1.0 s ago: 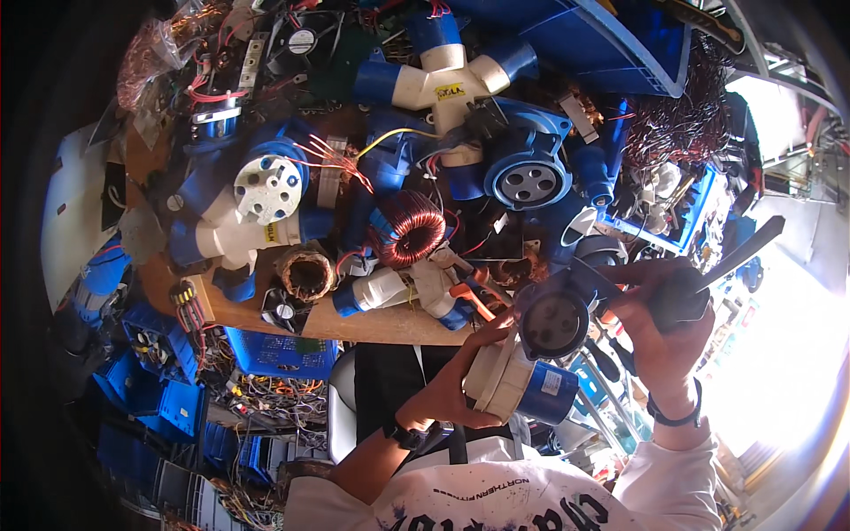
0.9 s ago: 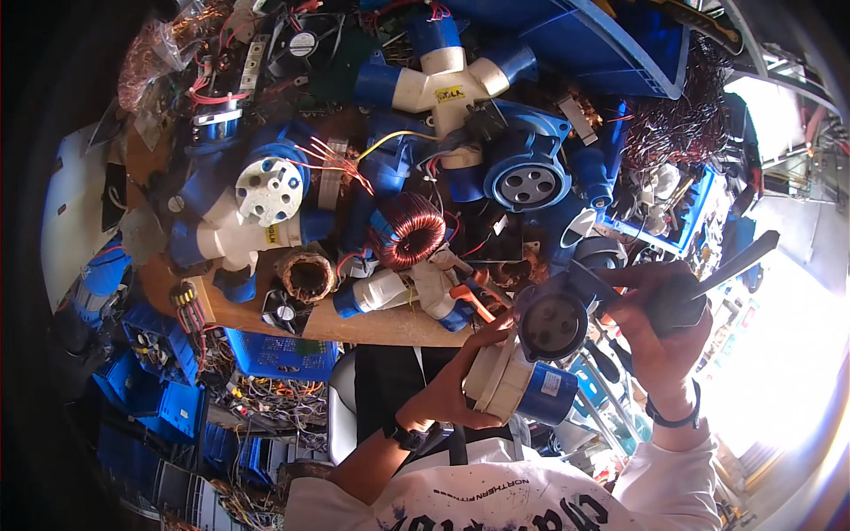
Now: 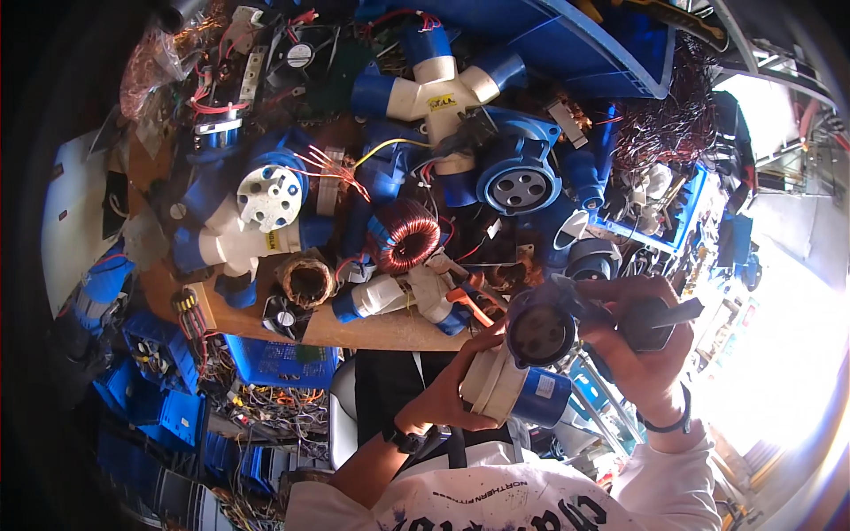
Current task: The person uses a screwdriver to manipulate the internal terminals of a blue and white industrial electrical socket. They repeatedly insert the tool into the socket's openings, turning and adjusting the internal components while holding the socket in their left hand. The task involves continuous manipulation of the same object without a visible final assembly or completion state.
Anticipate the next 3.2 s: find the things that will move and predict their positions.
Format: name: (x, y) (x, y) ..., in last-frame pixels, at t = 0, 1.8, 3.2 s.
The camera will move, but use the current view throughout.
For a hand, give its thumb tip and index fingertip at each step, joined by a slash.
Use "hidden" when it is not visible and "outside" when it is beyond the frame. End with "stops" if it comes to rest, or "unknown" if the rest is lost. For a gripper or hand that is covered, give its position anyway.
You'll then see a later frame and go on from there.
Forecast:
blue and white industrial socket splitter: (523, 361) (331, 481) outside
dark-handled screwdriver: (656, 320) (683, 447) hidden
left hand: (496, 429)/(502, 334) (258, 509)/(312, 415) unknown
right hand: (578, 330)/(605, 292) (592, 497)/(607, 465) unknown

